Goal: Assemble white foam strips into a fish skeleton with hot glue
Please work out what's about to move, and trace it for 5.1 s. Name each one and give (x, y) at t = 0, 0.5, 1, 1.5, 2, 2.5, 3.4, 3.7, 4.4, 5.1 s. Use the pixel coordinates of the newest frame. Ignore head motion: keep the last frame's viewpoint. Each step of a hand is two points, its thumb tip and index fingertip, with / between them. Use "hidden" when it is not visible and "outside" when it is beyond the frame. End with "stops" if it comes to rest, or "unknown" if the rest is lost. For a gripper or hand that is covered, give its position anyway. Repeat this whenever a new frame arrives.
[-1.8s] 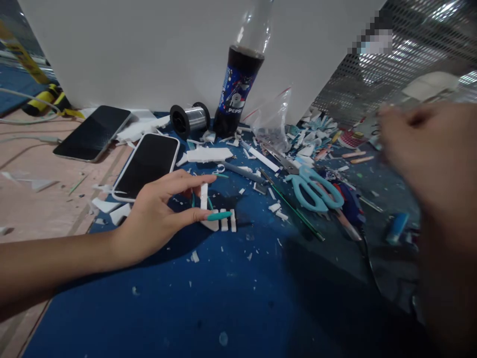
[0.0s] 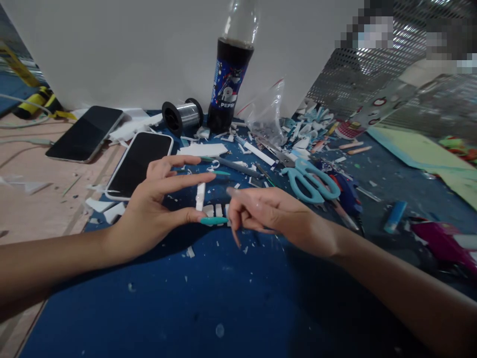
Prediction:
white foam strip: (200, 197) (206, 203) (208, 206) (208, 206) (208, 206) (208, 203) (208, 202) (209, 203) (208, 202) (216, 215)
left hand: (211, 213)/(215, 178) (216, 220)/(218, 191) (215, 220)/(217, 197) (217, 218)/(216, 196) (219, 220)/(217, 191) (217, 221)/(216, 194) (218, 219)/(217, 190) (219, 221)/(218, 192) (216, 219)/(217, 189) (224, 234)/(232, 197)
right hand: (234, 195)/(237, 232) (220, 198)/(242, 223) (199, 194)/(225, 207) (201, 194)/(228, 207) (205, 198)/(230, 211) (208, 195)/(226, 205) (220, 188)/(218, 180) (223, 191)/(225, 191) unknown

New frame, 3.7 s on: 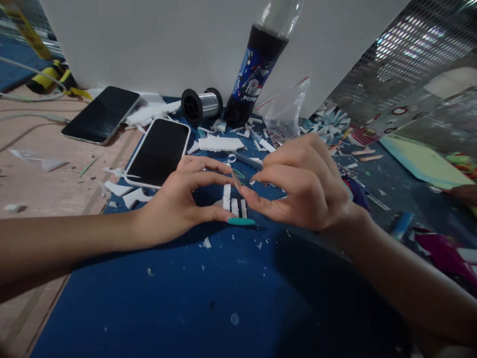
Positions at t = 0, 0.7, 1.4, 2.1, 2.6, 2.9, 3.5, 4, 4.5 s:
white foam strip: (227, 197) (226, 196) (238, 210) (285, 239) (309, 238) (334, 245) (295, 251) (297, 254) (270, 244)
left hand: (238, 216)/(237, 188) (234, 214)/(235, 184) (241, 229)/(252, 193) (269, 252)/(296, 213) (266, 268)/(271, 237) (293, 269)/(274, 251) (279, 259)/(261, 284) (284, 269)/(256, 282) (250, 343)/(249, 307)

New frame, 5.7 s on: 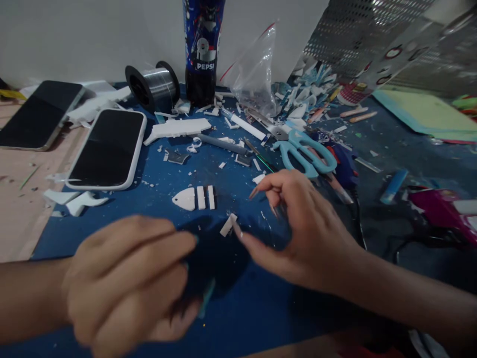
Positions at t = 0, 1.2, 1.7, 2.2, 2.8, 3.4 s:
white foam strip: (228, 225) (225, 219) (219, 210) (221, 224) stops
left hand: (185, 292)/(180, 277) (195, 211)/(181, 190) (194, 210)/(180, 188) (191, 214)/(179, 193) (191, 215)/(183, 195) (193, 213)/(192, 192)
right hand: (242, 223)/(253, 200) (234, 234)/(235, 209) (231, 228)/(229, 195) (239, 174)/(233, 174) (243, 165)/(243, 175) (249, 160)/(259, 160)

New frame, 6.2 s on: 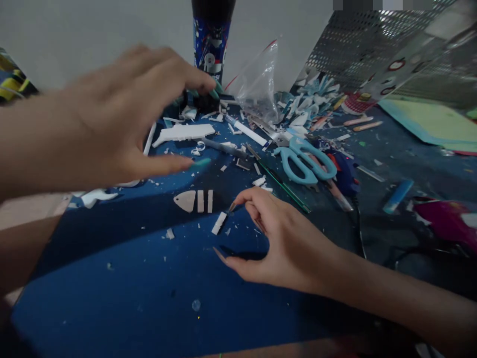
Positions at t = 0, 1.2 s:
left hand: (195, 164)/(211, 89) (241, 235)/(227, 207)
right hand: (225, 251)/(235, 211) (233, 237)/(236, 191)

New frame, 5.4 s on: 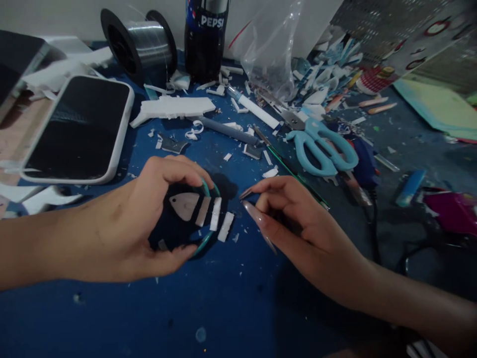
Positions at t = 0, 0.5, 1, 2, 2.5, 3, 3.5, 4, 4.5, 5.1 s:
white foam fish head with ribs: hidden hidden (199, 213) (200, 213) (200, 214) (205, 222) (211, 229) (211, 229) (211, 229) (205, 221)
right hand: (254, 209)/(253, 200) (255, 230)/(250, 216) (256, 233)/(245, 216) (241, 251)/(256, 207) (239, 250)/(251, 207) (244, 255)/(259, 223) (254, 256)/(260, 234) (250, 252)/(256, 230) (252, 248)/(254, 225) (256, 260)/(264, 229)

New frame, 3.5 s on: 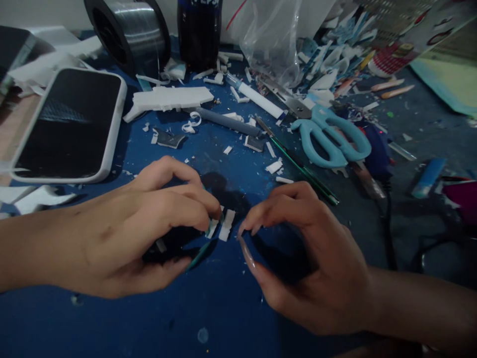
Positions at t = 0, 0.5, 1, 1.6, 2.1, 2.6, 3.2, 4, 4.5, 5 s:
white foam fish head with ribs: (210, 227) (211, 227) (211, 227) (203, 219) (197, 213) (197, 213) (214, 204) (189, 181) stops
left hand: (184, 242)/(202, 234) (180, 242)/(196, 234) (181, 240)/(201, 234) (188, 246)/(196, 213) (176, 235)/(195, 177) (203, 246)/(213, 194) (239, 232)/(234, 169) (191, 207)/(190, 150) (178, 206)/(177, 152) (162, 214)/(154, 158)
right hand: (258, 254)/(263, 232) (253, 250)/(258, 227) (255, 246)/(257, 222) (259, 259)/(267, 227) (245, 248)/(262, 202) (236, 250)/(252, 189) (311, 215)/(387, 128) (266, 210)/(294, 148) (262, 205)/(289, 144) (228, 203)/(233, 147)

